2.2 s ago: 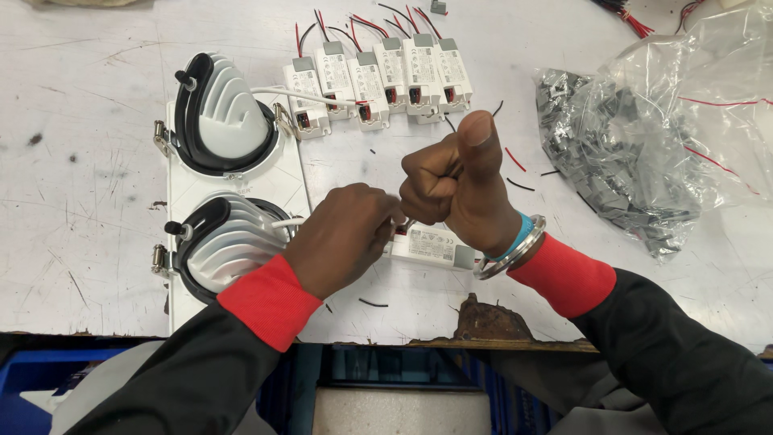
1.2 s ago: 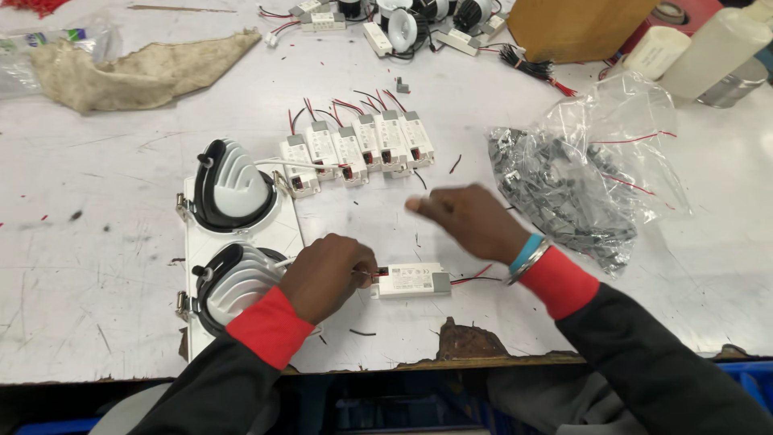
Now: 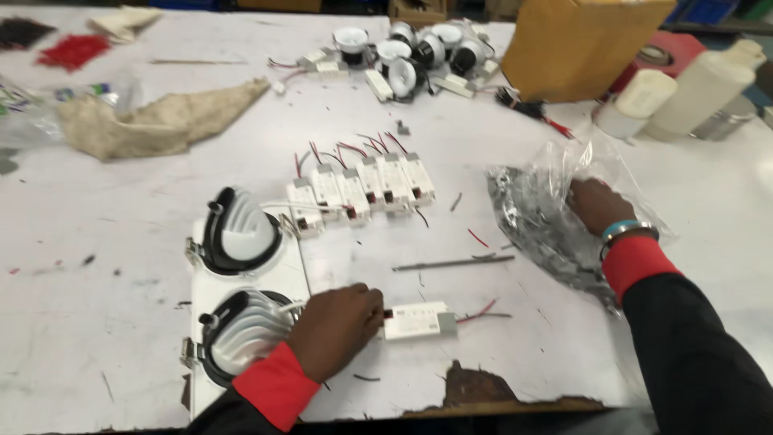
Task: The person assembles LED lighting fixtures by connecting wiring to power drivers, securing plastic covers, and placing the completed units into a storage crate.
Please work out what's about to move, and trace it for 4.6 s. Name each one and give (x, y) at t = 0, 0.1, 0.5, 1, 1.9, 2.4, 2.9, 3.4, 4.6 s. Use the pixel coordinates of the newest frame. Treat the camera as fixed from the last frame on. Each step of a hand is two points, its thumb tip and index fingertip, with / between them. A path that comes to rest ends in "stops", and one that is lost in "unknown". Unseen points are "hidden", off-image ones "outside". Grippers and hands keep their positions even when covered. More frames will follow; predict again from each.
white LED driver with wires: (418, 320) (418, 320) (418, 320) (418, 320) (418, 320) (418, 339) (423, 338) (417, 340) (417, 326)
small grey plastic cover: hidden hidden hidden (564, 191) (408, 298) (406, 320) (401, 329) (393, 333) (387, 319)
left hand: (380, 319)/(370, 317) (381, 318)/(372, 317) (379, 322)/(373, 323) (376, 321)/(371, 322) (401, 301)/(404, 289) (381, 314)/(386, 312) (382, 333)/(383, 333) (393, 336)/(376, 338) (402, 335)/(400, 307)
right hand: (575, 199)/(573, 190) (572, 196)/(567, 187) (586, 185)/(588, 182) (569, 180)/(558, 176) (428, 298)/(419, 289) (405, 337)/(403, 310) (402, 350)/(399, 324) (407, 362)/(396, 323) (400, 342)/(406, 312)

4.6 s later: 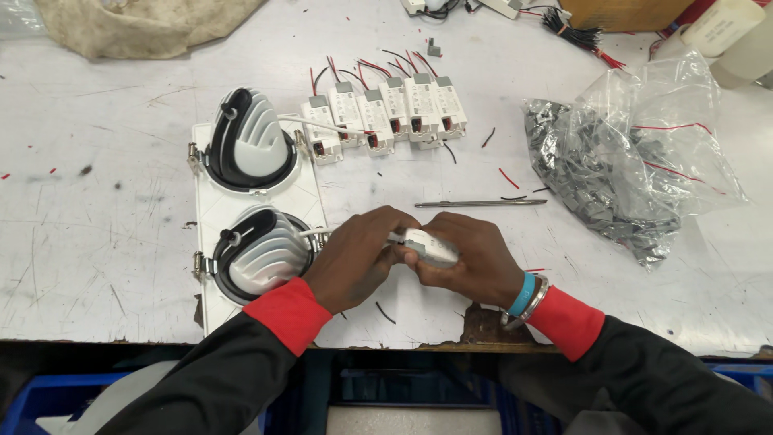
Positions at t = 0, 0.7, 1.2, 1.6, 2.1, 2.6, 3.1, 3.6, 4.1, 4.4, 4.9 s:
white LED driver with wires: (429, 248) (430, 249) (429, 248) (422, 243) (425, 234) (428, 243) (428, 243) (428, 243) (428, 243) (428, 243) (410, 252)
metal screwdriver: (481, 203) (481, 203) (481, 203) (481, 203) (472, 200) (449, 210) (428, 247) (416, 272) (418, 256) (516, 132) (487, 190)
small grey plastic cover: (397, 238) (402, 243) (397, 245) (392, 242) (391, 237) (400, 240) (400, 240) (400, 240) (400, 240) (400, 240) (379, 240)
left hand: (412, 256)/(412, 227) (411, 249)/(411, 234) (403, 247)/(402, 233) (402, 248)/(402, 238) (388, 237)/(395, 222) (361, 255)/(353, 250) (355, 250)/(358, 252) (355, 253)/(358, 251) (354, 250)/(356, 249) (380, 245)/(373, 236) (384, 271)/(385, 232)
right hand: (409, 262)/(418, 233) (409, 264)/(415, 248) (412, 262)/(410, 243) (402, 256)/(412, 247) (468, 214)/(464, 195) (476, 222)/(470, 215) (448, 275)/(435, 296) (431, 301)/(427, 333) (436, 277)/(433, 312) (502, 193)/(488, 197) (509, 200)/(507, 194)

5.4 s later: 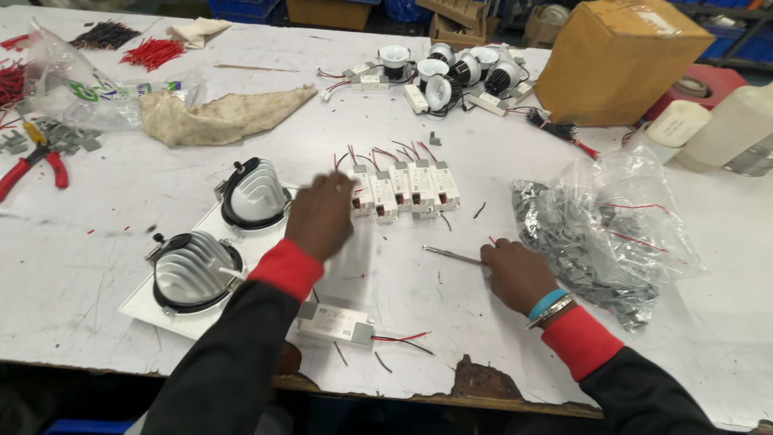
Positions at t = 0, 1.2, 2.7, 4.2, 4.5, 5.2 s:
white twin-spotlight fixture: (227, 239) (232, 319) stops
metal screwdriver: (473, 261) (496, 284) (496, 284) (435, 264) (441, 264) (445, 250)
white LED driver with wires: (422, 185) (422, 185) (414, 307) (421, 309) stops
left hand: (340, 218)/(349, 196) (390, 295)/(395, 292) (389, 296)/(392, 293) (389, 310)/(383, 309) stops
right hand: (495, 273)/(490, 262) (408, 297)/(408, 294) (412, 303)/(414, 297) (443, 272)/(444, 263) (446, 273)/(444, 260) (453, 206)/(464, 258)

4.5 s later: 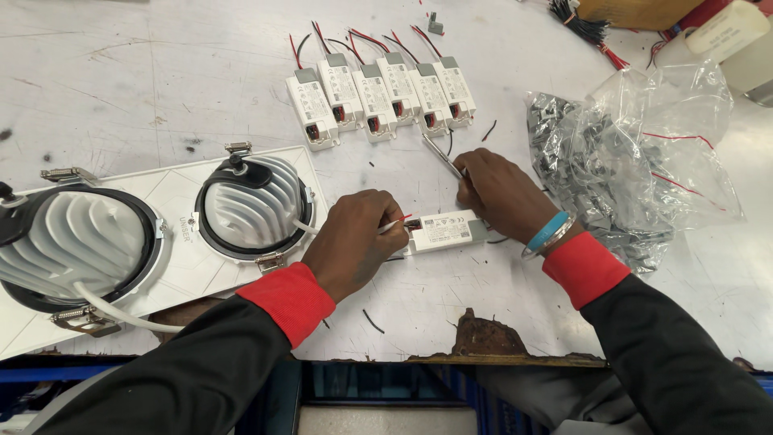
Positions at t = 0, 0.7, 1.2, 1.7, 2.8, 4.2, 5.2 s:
metal screwdriver: (459, 174) (508, 161) (499, 165) (491, 163) stops
left hand: (400, 230)/(390, 229) (400, 231)/(387, 232) (406, 232)/(393, 234) (407, 223)/(400, 224) (406, 227)/(399, 228) (405, 227)/(398, 229) (404, 193)/(398, 189)
right hand: (462, 184)/(461, 169) (543, 94)/(526, 174) (498, 115)/(506, 183) (485, 109)/(496, 177) (474, 122)/(489, 189) (469, 121)/(491, 181) (456, 135)/(483, 188)

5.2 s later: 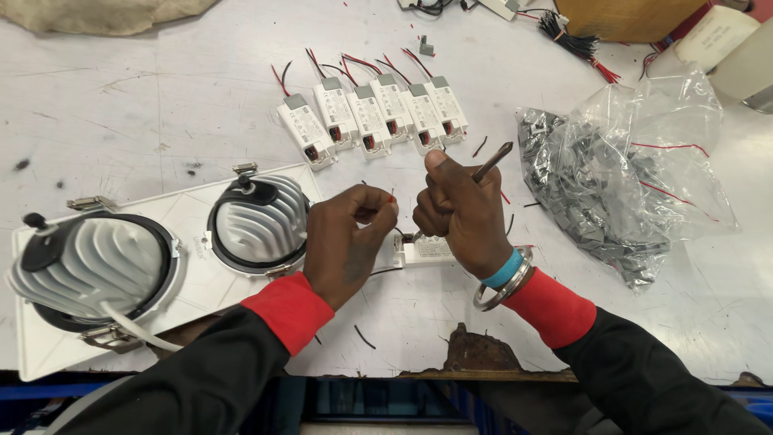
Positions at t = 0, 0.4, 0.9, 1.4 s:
left hand: (394, 211)/(390, 207) (400, 232)/(401, 222) (400, 256)/(397, 245) (398, 258)/(397, 244)

